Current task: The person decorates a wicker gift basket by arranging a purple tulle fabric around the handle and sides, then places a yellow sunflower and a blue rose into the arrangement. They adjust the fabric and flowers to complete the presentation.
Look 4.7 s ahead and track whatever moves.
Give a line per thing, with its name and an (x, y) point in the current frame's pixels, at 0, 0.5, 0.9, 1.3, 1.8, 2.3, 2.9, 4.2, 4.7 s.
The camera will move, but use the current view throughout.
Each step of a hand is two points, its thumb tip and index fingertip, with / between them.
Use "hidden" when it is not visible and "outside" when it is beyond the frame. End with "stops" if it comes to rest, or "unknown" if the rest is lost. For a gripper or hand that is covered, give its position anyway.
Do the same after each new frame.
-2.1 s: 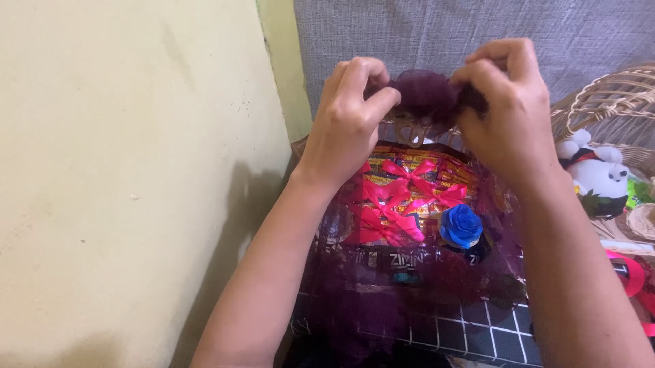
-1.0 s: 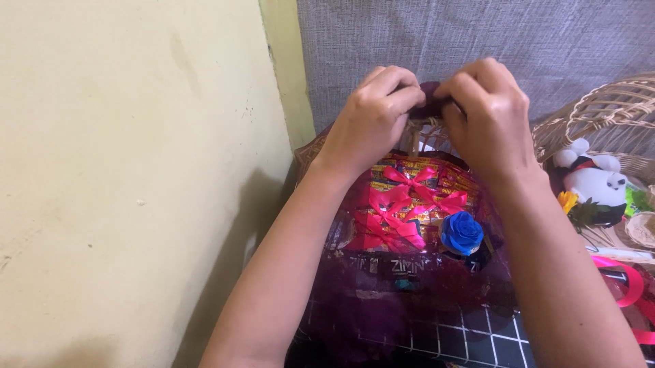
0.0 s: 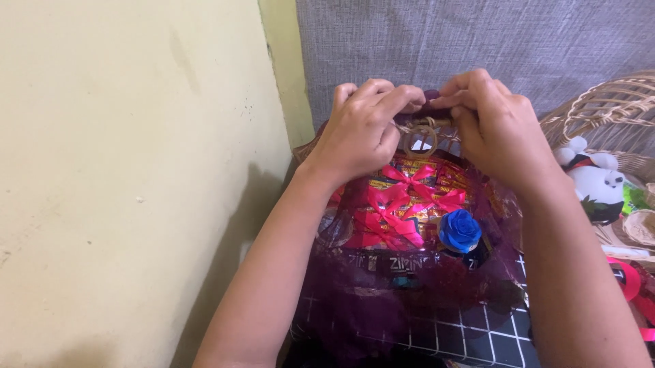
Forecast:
left hand: (384, 125)/(420, 103) (402, 107)/(428, 101) (422, 108)/(432, 102) (423, 114)/(434, 108) (398, 125)/(431, 95) (393, 141)/(441, 88) (394, 145)/(442, 96) (270, 290)/(271, 279) (265, 296)/(275, 285)
right hand: (465, 108)/(451, 93) (442, 127)/(434, 102) (432, 125)/(434, 112) (445, 124)/(437, 128) (447, 134)/(437, 96) (449, 137)/(444, 93) (456, 148)/(449, 88) (537, 315)/(538, 298) (542, 352)/(532, 332)

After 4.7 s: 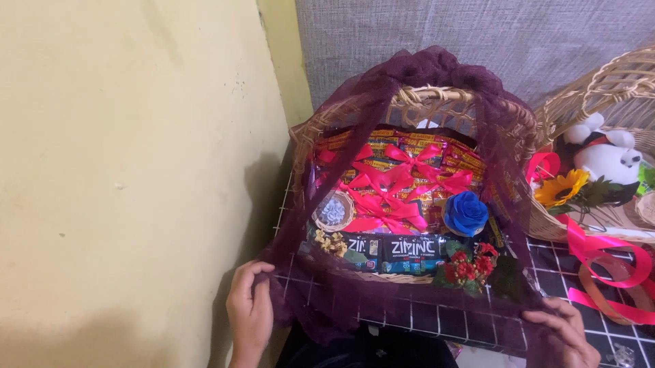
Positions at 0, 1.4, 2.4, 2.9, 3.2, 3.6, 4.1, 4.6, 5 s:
left hand: (263, 281)/(273, 270) (501, 262)/(519, 255) (471, 252)/(498, 253) (472, 250)/(497, 253) (469, 250)/(496, 252) (471, 249)/(496, 252) (475, 251)/(500, 253) (474, 252)/(499, 253) (503, 254)/(521, 244)
right hand: (544, 334)/(535, 314) (511, 317)/(514, 307) (495, 289)/(494, 266) (487, 288)/(504, 250) (514, 267)/(528, 251) (509, 273)/(518, 263) (496, 289)/(495, 269) (500, 292)/(492, 256) (493, 281)/(506, 248)

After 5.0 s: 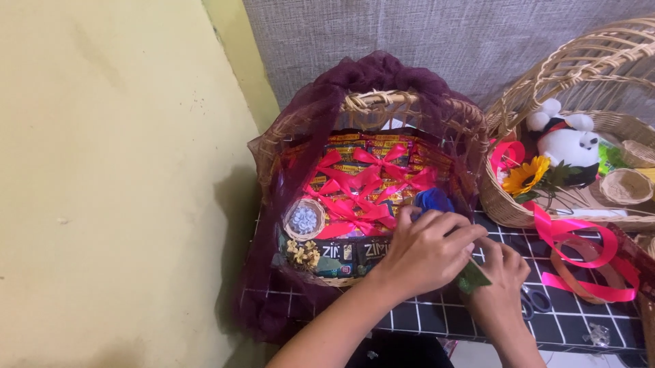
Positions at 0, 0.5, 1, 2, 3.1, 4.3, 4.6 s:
left hand: (466, 244)/(481, 233) (247, 269)/(216, 236) (289, 309)/(294, 291) (312, 307)/(272, 292) (299, 304)/(282, 289) (258, 268)/(275, 264) (289, 275)/(264, 251)
right hand: (469, 271)/(478, 237) (520, 291)/(516, 297) (333, 323)/(333, 301) (317, 314)/(319, 311) (322, 321)/(325, 304) (341, 287)/(339, 293) (339, 285)/(331, 274)

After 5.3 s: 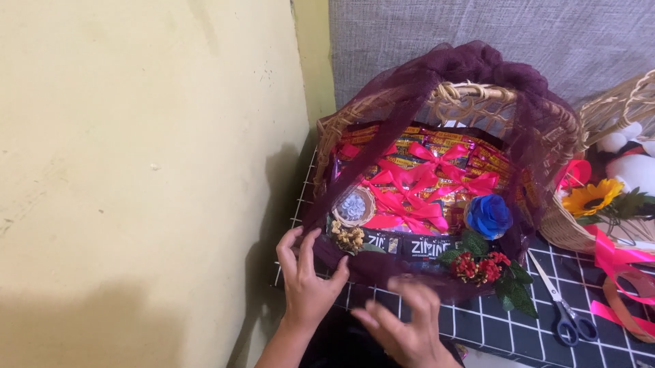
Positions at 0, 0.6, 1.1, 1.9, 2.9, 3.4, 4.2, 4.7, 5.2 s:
purple tulle fabric: (470, 64) (471, 65) (472, 63) (474, 66) (488, 65) stops
yellow artificial sunflower: (592, 199) (592, 199) (592, 199) (592, 199) outside outside outside outside outside
left hand: (341, 256)/(318, 231) (342, 253)/(317, 231) (341, 257)/(357, 258) (339, 260)/(342, 250) (319, 266)/(313, 249) (460, 132)/(465, 49) (459, 111)/(470, 75) (459, 112)/(470, 75) (469, 73)/(443, 100)
right hand: (355, 313)/(371, 303) (384, 275)/(372, 265) (367, 276)/(374, 260) (367, 297)/(376, 257) outside outside (562, 19)/(585, 5) (525, 7)/outside (522, 22)/(507, 2)

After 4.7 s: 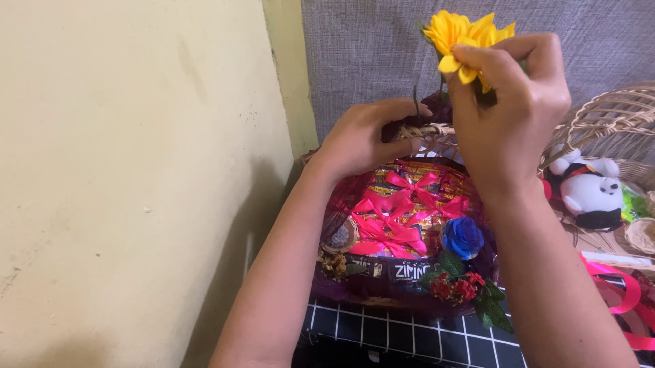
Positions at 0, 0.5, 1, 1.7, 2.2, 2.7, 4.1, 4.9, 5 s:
yellow artificial sunflower: (470, 44) (453, 48) (446, 37) (466, 29) (463, 35) (450, 37) (459, 52) (482, 49) (479, 47)
left hand: (419, 144)/(427, 112) (421, 113)/(404, 135) (421, 116)/(429, 109) (419, 116)/(433, 109) (413, 115)/(432, 115) (413, 119)/(431, 117) (414, 119)/(432, 119) (416, 143)/(429, 117) (416, 141)/(431, 116)
right hand: (459, 62)/(462, 48) (458, 73)/(443, 59) (448, 70)/(456, 45) (466, 62)/(482, 36) (455, 71)/(479, 45) (443, 77)/(464, 47) (447, 116)/(450, 53) (448, 96)/(479, 55) (449, 96)/(474, 52)

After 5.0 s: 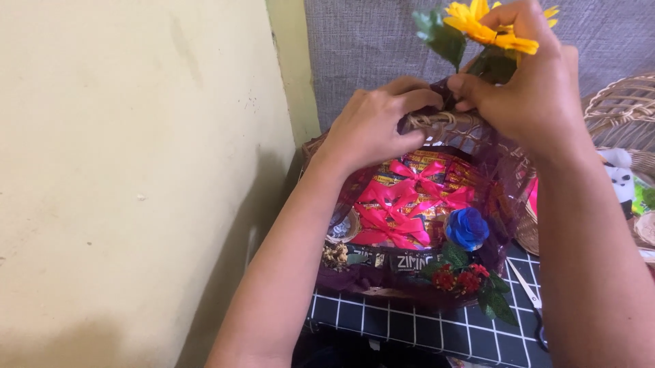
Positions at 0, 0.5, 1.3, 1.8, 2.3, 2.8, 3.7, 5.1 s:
purple tulle fabric: (442, 96) (440, 93) (430, 100) (446, 90) (445, 93) (435, 94) (358, 182) (358, 182)
yellow artificial sunflower: (491, 29) (510, 26) (463, 22) (522, 25) (534, 34) (474, 37) (458, 95) (453, 98)
left hand: (421, 130)/(438, 103) (424, 129)/(426, 103) (422, 135)/(424, 106) (424, 128)/(420, 118) (426, 131)/(440, 102) (423, 131)/(433, 89) (424, 104)/(444, 71) (358, 201)/(348, 148)
right hand: (458, 81)/(485, 34) (456, 71)/(498, 25) (443, 78)/(449, 45) (480, 70)/(515, 19) (479, 73)/(522, 29) (449, 89)/(471, 42) (477, 153)/(490, 87) (493, 176)/(530, 159)

